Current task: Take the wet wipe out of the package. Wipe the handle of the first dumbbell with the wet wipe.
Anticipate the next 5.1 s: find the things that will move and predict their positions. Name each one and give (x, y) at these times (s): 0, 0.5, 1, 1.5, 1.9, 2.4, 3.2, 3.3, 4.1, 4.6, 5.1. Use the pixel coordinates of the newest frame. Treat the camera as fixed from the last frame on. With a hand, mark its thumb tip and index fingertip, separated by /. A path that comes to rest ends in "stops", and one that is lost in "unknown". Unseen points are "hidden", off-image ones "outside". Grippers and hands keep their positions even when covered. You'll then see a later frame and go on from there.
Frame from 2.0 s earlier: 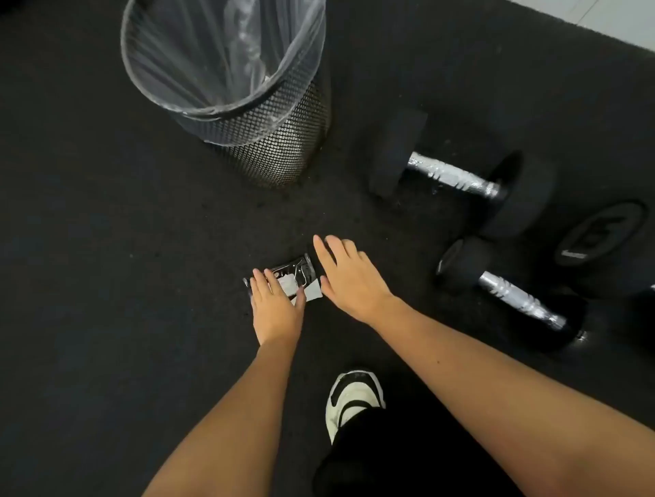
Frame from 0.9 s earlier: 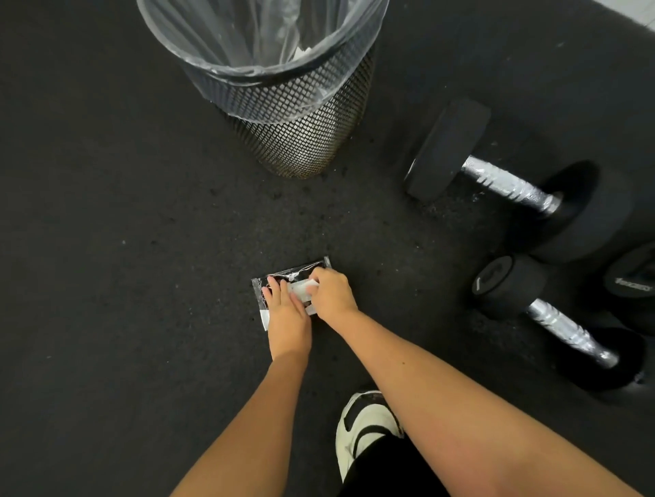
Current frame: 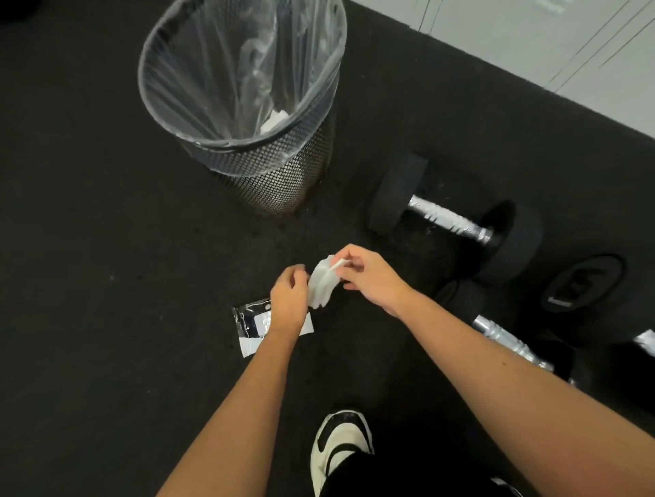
white wet wipe: (323, 281) (420, 210) (502, 209) (523, 200) (519, 208) (515, 197) (458, 186) (447, 181) (420, 195) (417, 198) (418, 201)
left hand: (302, 269)/(314, 271) (406, 193)/(415, 197) (496, 197)/(514, 171) (520, 177)/(511, 184) (500, 194)/(500, 194) (522, 177)/(528, 185) (423, 165)/(422, 148) (421, 163)/(419, 148) (415, 164)/(416, 149) stops
right hand: (337, 268)/(330, 266) (442, 204)/(446, 179) (516, 203)/(512, 178) (549, 183)/(538, 184) (542, 201)/(546, 194) (524, 205)/(514, 178) (472, 190)/(461, 185) (459, 188)/(451, 176) (425, 200)/(414, 188) (424, 213)/(413, 198) (434, 223)/(419, 195)

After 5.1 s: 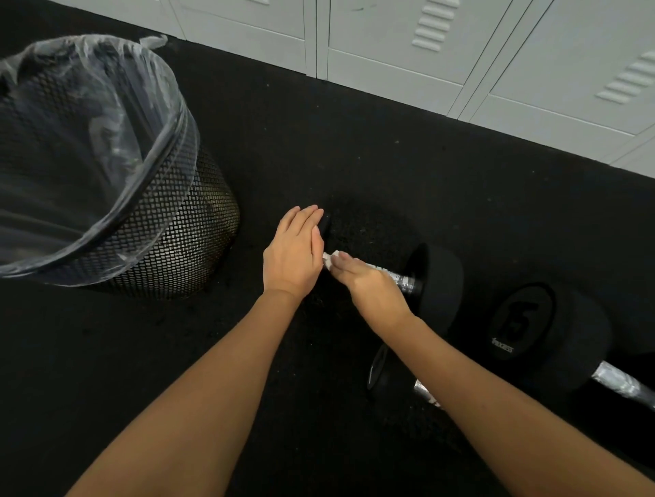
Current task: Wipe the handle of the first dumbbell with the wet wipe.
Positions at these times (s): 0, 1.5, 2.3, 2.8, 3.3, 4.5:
right hand: (351, 282)/(329, 254) (340, 250)/(331, 248) (362, 293)/(338, 271) (346, 297)/(326, 279) (351, 302)/(329, 282) (336, 266)/(323, 252)

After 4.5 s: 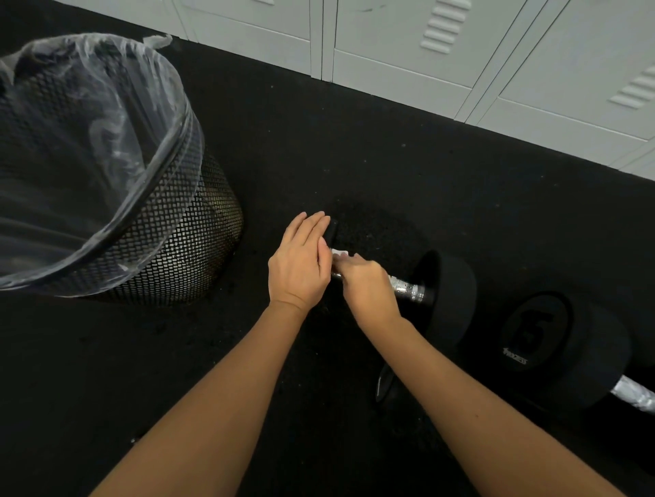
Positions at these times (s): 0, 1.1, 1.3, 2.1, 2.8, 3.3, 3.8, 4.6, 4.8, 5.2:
white wet wipe: (340, 255) (346, 293) (340, 285) (340, 287) (339, 288) (343, 286) (339, 261) (345, 261) (339, 260) (340, 260)
right hand: (344, 274)/(330, 259) (340, 296)/(344, 295) (332, 285)/(332, 280) (330, 289)/(332, 284) (333, 289)/(331, 279) (344, 289)/(345, 279) (357, 293)/(341, 267) (362, 276)/(344, 258) (355, 272)/(337, 251) (346, 277)/(331, 262)

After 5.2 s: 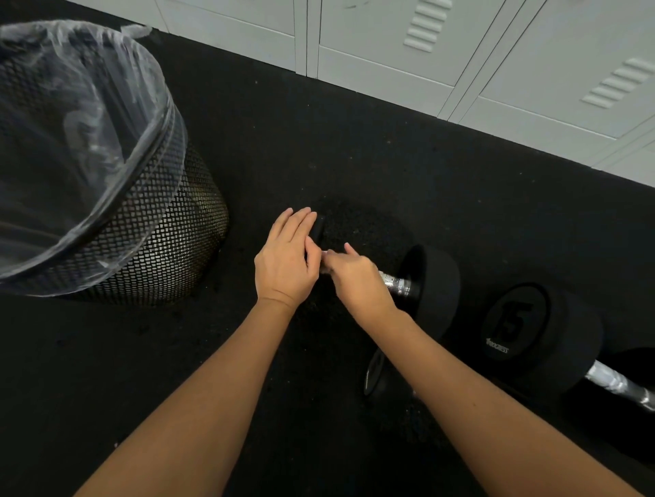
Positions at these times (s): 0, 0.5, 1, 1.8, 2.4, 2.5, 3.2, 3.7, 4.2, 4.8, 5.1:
white wet wipe: (327, 255) (329, 267) (330, 267) (326, 249) (355, 260) (357, 261) (333, 258) (345, 260) (352, 262) (369, 268) (346, 276)
right hand: (333, 273)/(319, 258) (339, 304)/(321, 287) (348, 305)/(330, 292) (327, 246)/(320, 245) (366, 271)/(350, 259) (368, 275)/(352, 260) (343, 263)/(332, 253) (359, 261)/(345, 261) (364, 269)/(351, 256) (375, 281)/(364, 263) (361, 319)/(345, 290)

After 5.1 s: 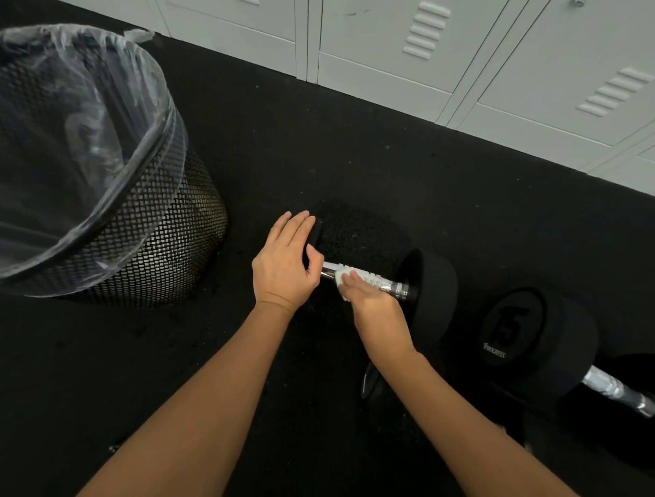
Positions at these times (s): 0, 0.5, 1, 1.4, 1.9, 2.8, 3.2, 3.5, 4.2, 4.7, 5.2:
white wet wipe: (344, 280) (364, 281) (350, 268) (354, 273) (353, 268) (349, 317) (358, 297) (352, 292) (349, 293) (335, 290) (342, 291)
right hand: (359, 323)/(343, 293) (370, 316)/(359, 289) (356, 290)/(351, 268) (361, 304)/(351, 282) (363, 300)/(350, 277) (357, 340)/(346, 321) (358, 299)/(355, 294) (345, 295)/(347, 293) (341, 295)/(344, 291) (331, 295)/(330, 289) (338, 293)/(336, 288)

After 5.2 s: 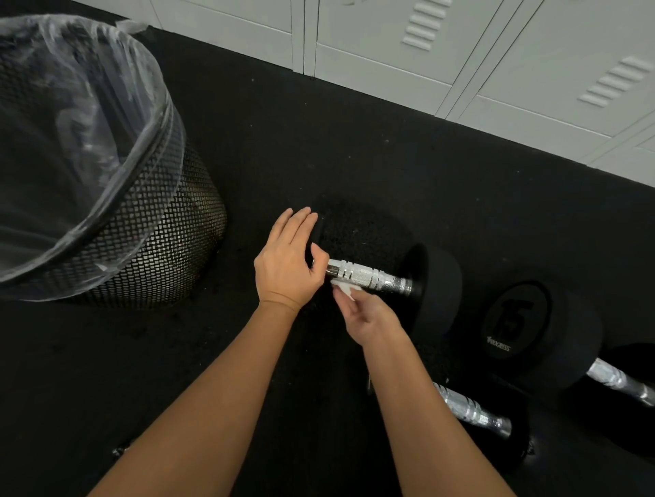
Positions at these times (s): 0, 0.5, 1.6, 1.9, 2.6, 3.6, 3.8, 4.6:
white wet wipe: (345, 288) (333, 283) (360, 289) (365, 274) (400, 265) (402, 279) (398, 275) (404, 282)
left hand: (314, 240)/(313, 216) (314, 240)/(313, 216) (314, 240)/(311, 215) (321, 236)/(317, 213) (399, 250)/(405, 250) (382, 282)/(397, 272) (381, 276)/(395, 267) (398, 275)/(406, 268)
right hand: (342, 290)/(338, 284) (328, 285)/(322, 279) (356, 294)/(356, 289) (367, 280)/(369, 270) (464, 241)/(461, 235) (431, 258)/(432, 235) stops

